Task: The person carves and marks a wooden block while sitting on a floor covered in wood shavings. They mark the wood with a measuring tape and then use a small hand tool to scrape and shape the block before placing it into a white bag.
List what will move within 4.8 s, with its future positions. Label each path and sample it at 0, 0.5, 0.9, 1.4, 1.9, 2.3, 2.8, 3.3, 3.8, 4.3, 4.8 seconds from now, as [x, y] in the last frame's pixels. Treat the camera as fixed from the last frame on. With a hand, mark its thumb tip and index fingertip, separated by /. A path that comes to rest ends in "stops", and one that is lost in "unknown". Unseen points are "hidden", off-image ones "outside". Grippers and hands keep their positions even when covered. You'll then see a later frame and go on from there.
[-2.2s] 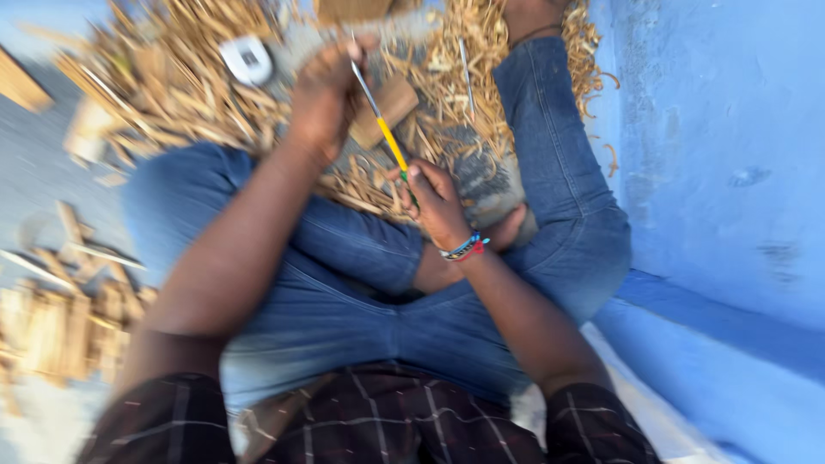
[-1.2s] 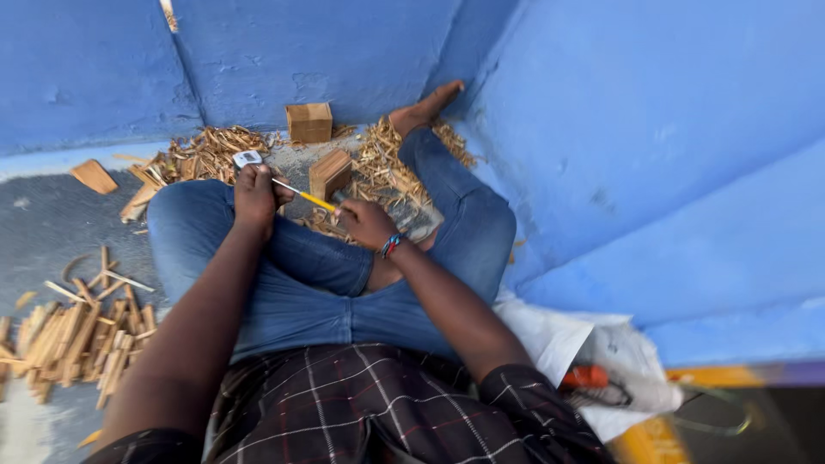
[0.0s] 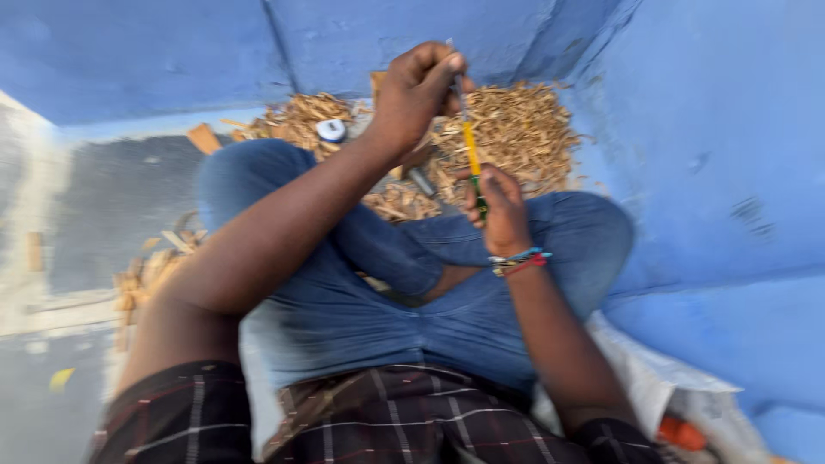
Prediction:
yellow and green screwdriver: [470, 144] [444, 121] [461, 126] [465, 130] [451, 141] [440, 133] [440, 126] [451, 131] [445, 119] [444, 119] [423, 136]
oblong wooden block with markings: [415, 157] [415, 157] [415, 157] [394, 128] [398, 135] [394, 126] [384, 103] [373, 111] stops
left hand: [456, 58]/[462, 68] [420, 64]/[428, 85] [422, 104]/[412, 95] [383, 127]/[385, 99] [389, 134]/[394, 115] [390, 122]/[403, 113] [402, 133]/[396, 103] [394, 100]/[393, 106] [410, 99]/[410, 103] [419, 104]/[421, 104] [412, 98]/[415, 101]
right hand: [487, 169]/[462, 176] [452, 142]/[432, 156] [469, 145]/[450, 158] [475, 148]/[458, 159] [456, 159]/[442, 169] [446, 151]/[432, 164] [448, 143]/[431, 157] [461, 152]/[444, 162] [449, 138]/[432, 149] [447, 136]/[430, 146] [431, 156]/[422, 166]

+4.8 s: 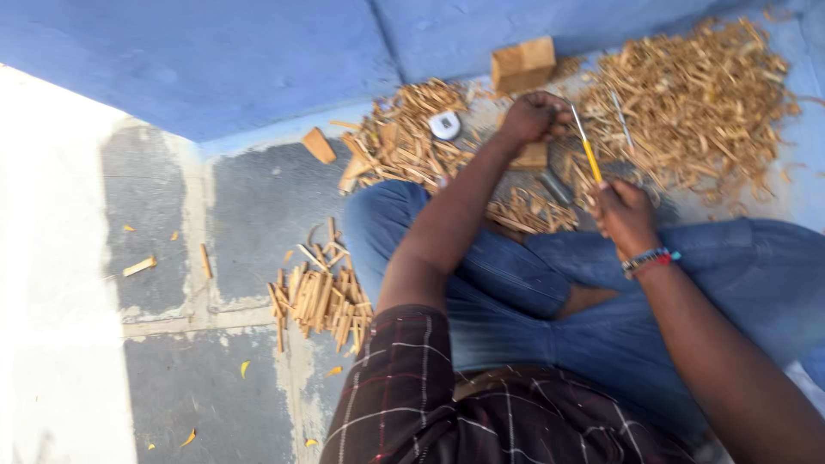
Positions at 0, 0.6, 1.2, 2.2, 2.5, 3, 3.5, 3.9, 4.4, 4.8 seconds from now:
yellow and green screwdriver: [590, 157] [551, 130] [543, 141] [537, 136] [535, 135] [548, 140] [546, 143] [545, 139] stops
left hand: [564, 103]/[567, 105] [525, 81]/[531, 78] [528, 86]/[533, 92] [529, 82]/[534, 90] [523, 85]/[531, 92] [533, 95]/[542, 98] stops
right hand: [604, 181]/[591, 192] [563, 152]/[559, 161] [538, 164]/[539, 168] [543, 159]/[536, 162] [534, 161]/[539, 162] [552, 164]/[556, 161] [545, 163]/[553, 165] [548, 163]/[548, 164] [542, 161]/[551, 162] [542, 159]/[551, 162]

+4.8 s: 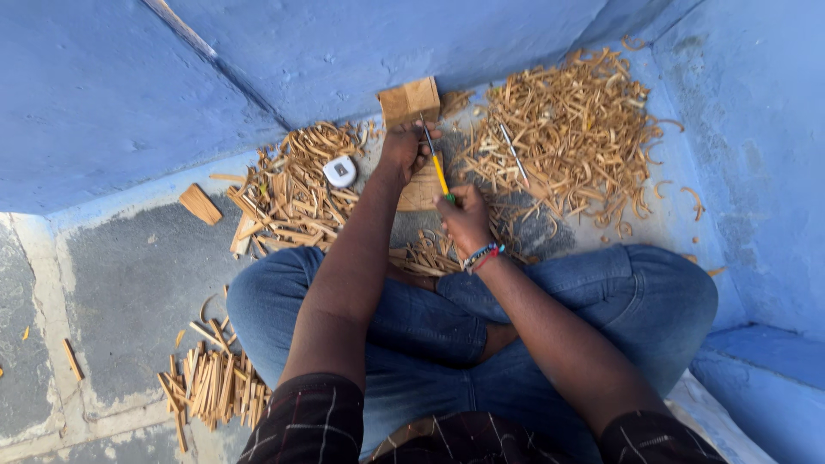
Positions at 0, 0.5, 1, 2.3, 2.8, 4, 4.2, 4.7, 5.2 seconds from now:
yellow and green screwdriver: [438, 170] [439, 173] [438, 171] [440, 171] [439, 175] [446, 186] [448, 191] stops
right hand: [439, 195]/[448, 196] [440, 198]/[445, 199] [447, 196]/[442, 202] [441, 195]/[442, 202] [436, 199]/[441, 200] [452, 198]/[453, 188] [460, 208]/[448, 197] [449, 207]/[450, 203] [442, 210]/[454, 200]

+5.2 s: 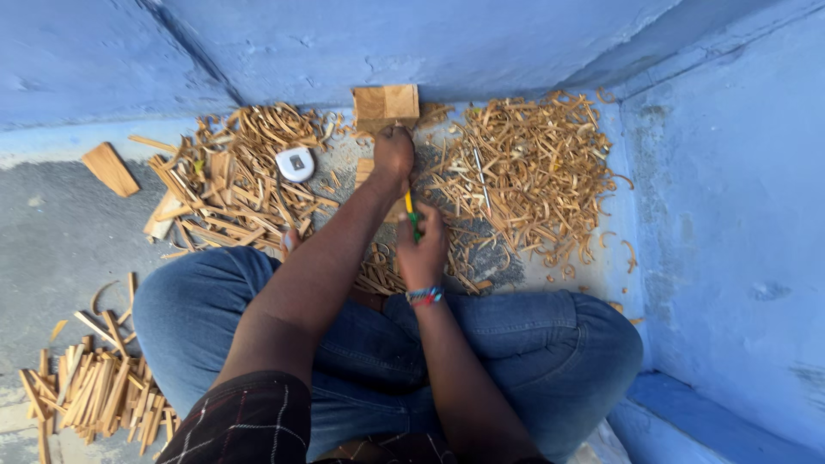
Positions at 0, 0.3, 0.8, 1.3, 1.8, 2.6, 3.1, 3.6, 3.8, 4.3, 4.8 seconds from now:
yellow and green screwdriver: [407, 198] [403, 195] [411, 189] [397, 188] [408, 188] [406, 185] [404, 179] [398, 188] [400, 198] [469, 192] [450, 194]
wide two-tone wooden block: [385, 108] [385, 108] [385, 108] [385, 108] [385, 108] [385, 108] [385, 108] [392, 111] [385, 118] [381, 111] [412, 151]
left hand: [399, 123]/[410, 134] [392, 127]/[399, 135] [412, 119]/[419, 127] [399, 111]/[401, 119] [397, 110]/[408, 116] [398, 111]/[404, 115] [395, 114]/[409, 124] [391, 113]/[404, 121] [393, 114]/[406, 121] [413, 107]/[418, 112] [414, 138]/[415, 141]
right hand: [400, 215]/[413, 207] [408, 220]/[406, 213] [414, 210]/[410, 209] [404, 209]/[405, 211] [411, 206]/[399, 210] [420, 195]/[413, 199] [409, 192]/[396, 198] [397, 203]/[398, 204] [406, 208]/[402, 211] [476, 202]/[477, 202] [463, 201]/[464, 191]

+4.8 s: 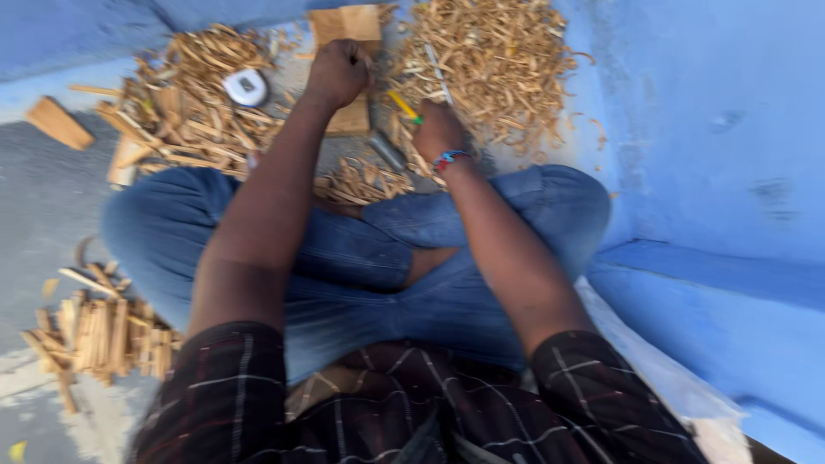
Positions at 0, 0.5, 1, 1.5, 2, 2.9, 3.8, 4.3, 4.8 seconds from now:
oblong wooden block with markings: [348, 117] [348, 117] [356, 111] [348, 101] [358, 100] [358, 100] [360, 112] [362, 104] [362, 104]
white measuring tape: [246, 88] [246, 88] [246, 88] [246, 88] [255, 87] [269, 86] [315, 86] [333, 91] [323, 111]
thin metallic pen: [438, 73] [428, 76] [432, 77] [436, 78] [433, 76] [415, 113] [389, 107] [403, 78] [397, 94]
left hand: [363, 65]/[365, 70] [381, 114]/[376, 98] [352, 131]/[365, 76] [355, 88]/[334, 62] [325, 112]/[304, 75] [281, 81]/[264, 60] [332, 88]/[321, 82] [345, 105]/[334, 75] [343, 105]/[335, 94]
right hand: [423, 124]/[422, 114] [443, 91]/[440, 77] [452, 93]/[453, 78] [449, 85]/[454, 79] [423, 69]/[418, 70] [412, 104]/[412, 102] [387, 97]/[377, 78] [382, 76]/[383, 61] [382, 97]/[385, 87]

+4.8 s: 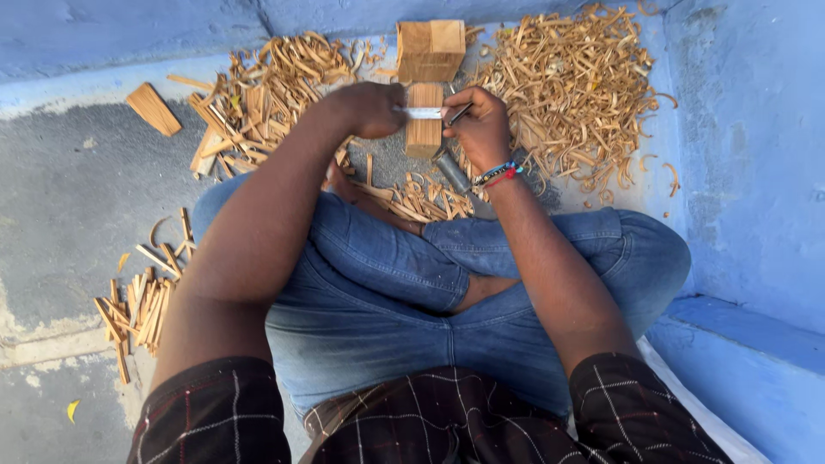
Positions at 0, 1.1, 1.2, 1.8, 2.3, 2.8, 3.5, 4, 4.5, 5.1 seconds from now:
oblong wooden block with markings: [424, 120] [424, 120] [424, 120] [424, 120] [424, 145] [418, 145] stops
white measuring tape: [383, 121] [378, 134] [377, 135] [383, 162] [379, 150] [376, 152] [372, 151] [365, 149] [363, 150] [362, 160]
thin metallic pen: [460, 112] [451, 117] [451, 119] [457, 148] [451, 130] [457, 133] [450, 132] [445, 129] [443, 128] [448, 138]
left hand: [403, 117]/[396, 106] [400, 131]/[401, 119] [400, 130]/[402, 118] [403, 147]/[407, 144] [402, 134]/[402, 129] [409, 138]/[413, 131] [396, 136]/[404, 130] unknown
right hand: [442, 113]/[447, 103] [436, 110]/[444, 110] [435, 112]/[444, 111] [445, 143]/[453, 138] [448, 127]/[450, 121] [448, 127]/[455, 127] [440, 123]/[447, 124] [438, 120]/[441, 122] [434, 120]/[438, 121] [435, 137]/[440, 136]

